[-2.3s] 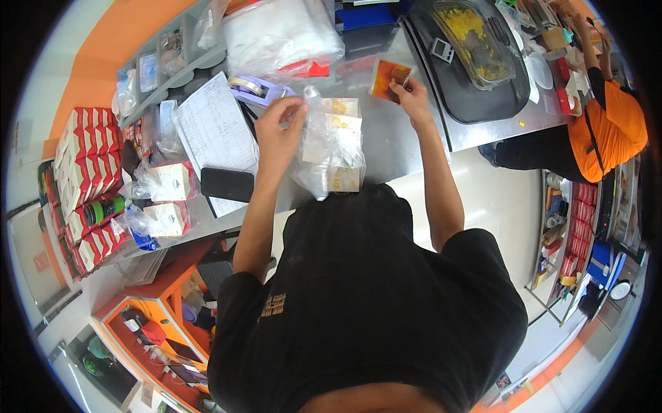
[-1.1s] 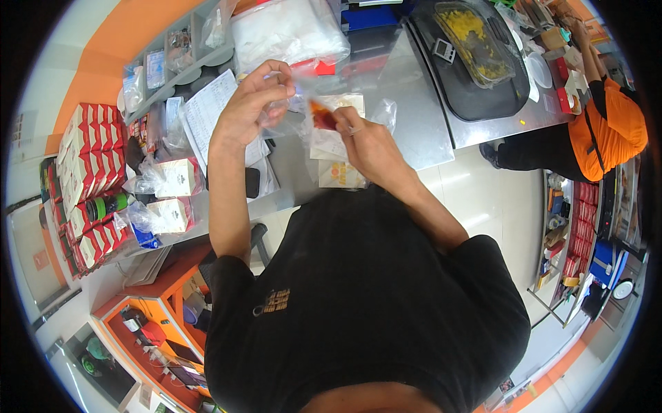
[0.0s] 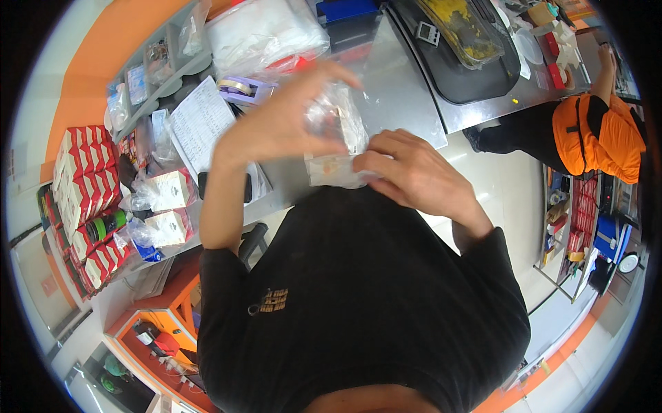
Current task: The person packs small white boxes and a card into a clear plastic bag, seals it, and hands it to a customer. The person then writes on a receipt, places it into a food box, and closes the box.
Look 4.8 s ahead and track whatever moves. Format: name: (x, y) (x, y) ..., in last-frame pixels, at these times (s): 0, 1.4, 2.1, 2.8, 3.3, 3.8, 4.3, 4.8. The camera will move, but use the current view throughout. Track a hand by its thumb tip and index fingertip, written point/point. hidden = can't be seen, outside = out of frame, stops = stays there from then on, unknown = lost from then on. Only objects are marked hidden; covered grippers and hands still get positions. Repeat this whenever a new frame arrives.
clear plastic bag: (336, 132) (330, 139) (320, 111) (295, 161) (304, 149) (310, 163) (301, 163) (307, 160)
small white printed box: (346, 108) (346, 108) (309, 130) (289, 175) (323, 106) (322, 115) (306, 113) (320, 126)
small white printed box: (333, 169) hidden (301, 146) (276, 186) (320, 179) hidden hidden hidden
left hand: (340, 138)/(354, 88) (345, 157)/(347, 134) (330, 175)/(304, 144) (264, 142)/(299, 110) (295, 111)/(306, 114) (302, 151)/(299, 137) (309, 166)/(302, 155) (307, 169)/(300, 158)
right hand: (373, 179)/(366, 165) (313, 153)/(312, 121) (330, 96)/(329, 90) (305, 133)/(303, 116) (323, 138)/(325, 130) (310, 156)/(308, 146) (317, 161)/(300, 147) (379, 127)/(383, 123)

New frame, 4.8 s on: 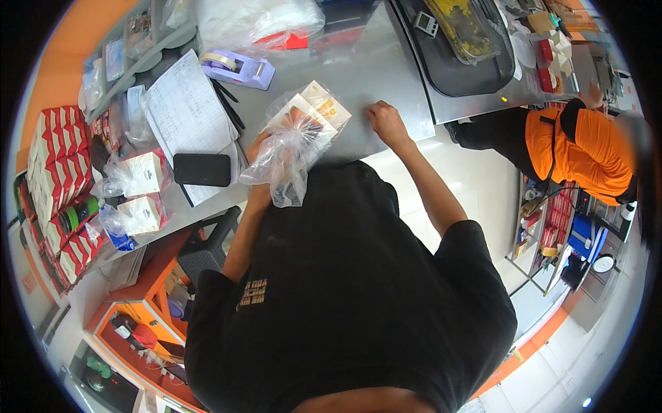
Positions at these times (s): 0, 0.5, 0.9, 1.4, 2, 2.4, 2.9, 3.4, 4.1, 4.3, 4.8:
clear plastic bag: (295, 142) (293, 149) (290, 136) (285, 131) (282, 106) (292, 111) (287, 123) (283, 125) (303, 121) (290, 114) (300, 115)
small white printed box: (323, 107) (310, 99) (317, 100) (323, 101) (301, 87) (306, 88) (299, 87) (298, 89) (289, 98) (301, 90) (289, 94)
small white printed box: hidden hidden hidden (288, 167) (299, 161) (307, 157) (313, 154) (314, 152) (321, 148) (313, 141) (317, 147)
left hand: (294, 152)/(287, 140) (297, 149)/(291, 139) (291, 141)/(288, 128) (287, 133)/(283, 115) (280, 116)/(279, 110) (288, 109)/(289, 109) (293, 114)/(288, 106) (292, 117)/(287, 110) (301, 117)/(297, 104) (298, 102)/(285, 94) (314, 118)/(296, 95)
right hand: (368, 112)/(371, 109) (301, 112)/(298, 107) (307, 127)/(305, 119) (303, 125)/(301, 116) (292, 150)/(296, 134) (298, 134)/(301, 123) (303, 108)/(301, 105) (303, 113)/(300, 113) (308, 88)/(306, 89) (317, 129)/(317, 132) (307, 109)/(307, 99)

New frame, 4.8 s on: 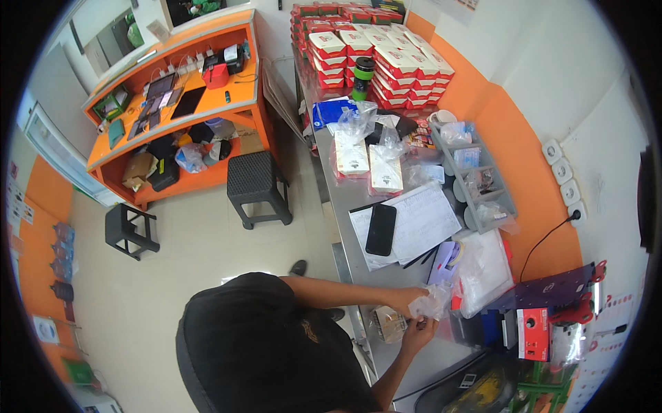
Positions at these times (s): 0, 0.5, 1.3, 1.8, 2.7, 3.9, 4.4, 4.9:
clear plastic bag: (416, 312) (419, 299) (199, 95) (178, 55) (213, 14) stops
small white printed box: (430, 303) (427, 295) (205, 99) (179, 59) (214, 16) (214, 15) (216, 16) (220, 16)
small white printed box: (390, 323) (388, 316) (190, 103) (170, 69) (206, 23) (203, 21) (206, 22) (208, 21)
left hand: (417, 322)/(432, 309) (240, 257)/(240, 257) (184, 206)/(186, 205) (124, 166)/(132, 175) (130, 162)/(135, 172) stops
right hand: (418, 315)/(424, 315) (433, 314)/(441, 319) (216, 89)/(220, 90) (193, 43)/(196, 41) outside (211, 26)/(218, 25) (214, 26)/(220, 24) (216, 31)/(223, 31)

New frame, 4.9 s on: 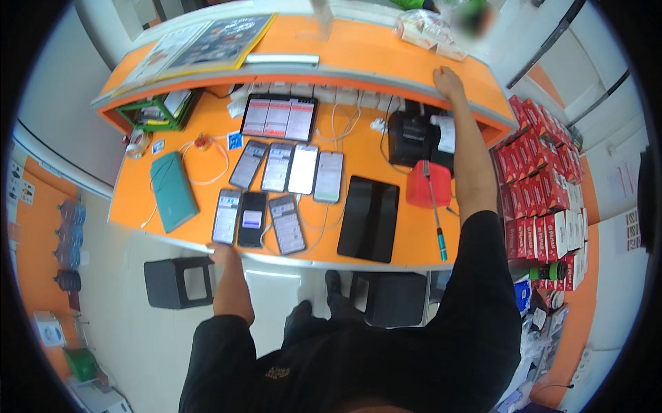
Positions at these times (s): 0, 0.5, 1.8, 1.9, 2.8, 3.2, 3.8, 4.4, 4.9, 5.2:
left hand: (207, 243)/(214, 253) (246, 233)/(248, 230) outside outside outside outside outside outside/(487, 410) outside outside
right hand: (432, 71)/(437, 72) (356, 368)/(359, 365) outside outside outside outside outside outside outside outside

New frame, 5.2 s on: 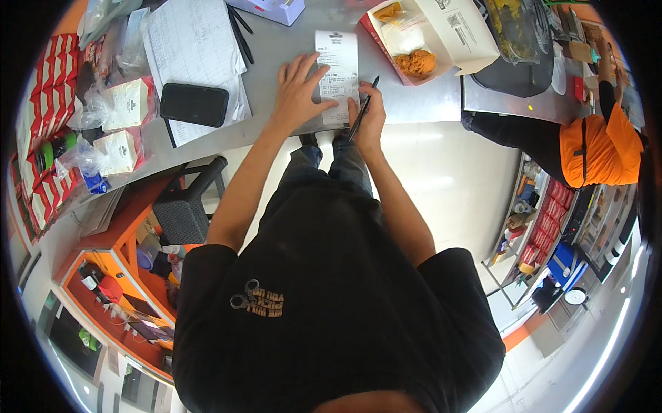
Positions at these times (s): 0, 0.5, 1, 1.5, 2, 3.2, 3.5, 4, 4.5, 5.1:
white paper receipt: (337, 77) (341, 71) (337, 68) (335, 71) (336, 73) (339, 74) (340, 73) (339, 74) (326, 59) (319, 58)
black pen: (364, 107) (380, 87) (365, 92) (372, 95) (385, 104) (380, 105) (376, 105) (378, 108) (425, 119) (449, 69)
left hand: (335, 98)/(327, 67) (335, 104)/(321, 59) (335, 102)/(325, 63) (335, 101)/(326, 63) (336, 100)/(331, 65) (336, 101)/(331, 64) (337, 101)/(331, 64) (337, 103)/(330, 64) (321, 89)/(324, 64) (370, 61)/(367, 55)
right hand: (355, 97)/(363, 90) (356, 72)/(354, 71) (339, 82)/(340, 79) (346, 83)/(348, 80) (360, 89)/(360, 88) (356, 91)/(358, 89) (353, 92)/(356, 89) (353, 93)/(356, 92) (426, 102)/(430, 94) (456, 53)/(463, 44)

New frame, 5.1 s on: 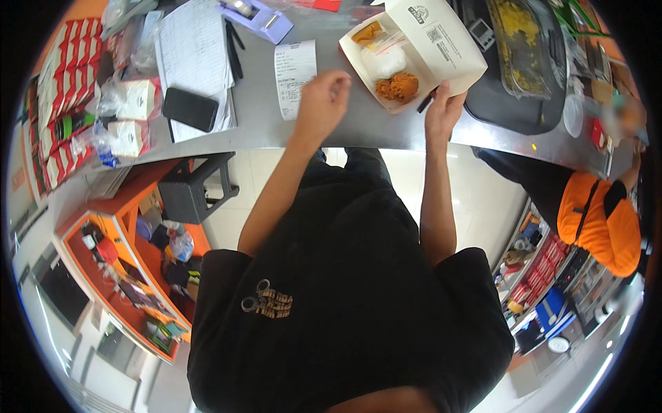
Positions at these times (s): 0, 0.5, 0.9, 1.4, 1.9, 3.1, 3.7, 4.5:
red and white fried chicken box: (398, 59) (394, 45) (401, 43) (398, 54) (397, 51) (386, 46) (384, 49) (397, 45)
left hand: (345, 85)/(344, 79) (364, 113)/(356, 106) (364, 50)/(342, 37) (360, 60)/(343, 45) (368, 50)/(348, 48) (349, 77)/(355, 67) (349, 84)/(354, 74) (397, 76)/(394, 47)
right hand: (445, 82)/(458, 73) (451, 37)/(445, 31) (444, 37)/(440, 31) (451, 55)/(439, 38) (452, 55)/(440, 41) (421, 76)/(422, 63) (421, 83)/(420, 68) (296, 9)/(303, 11)

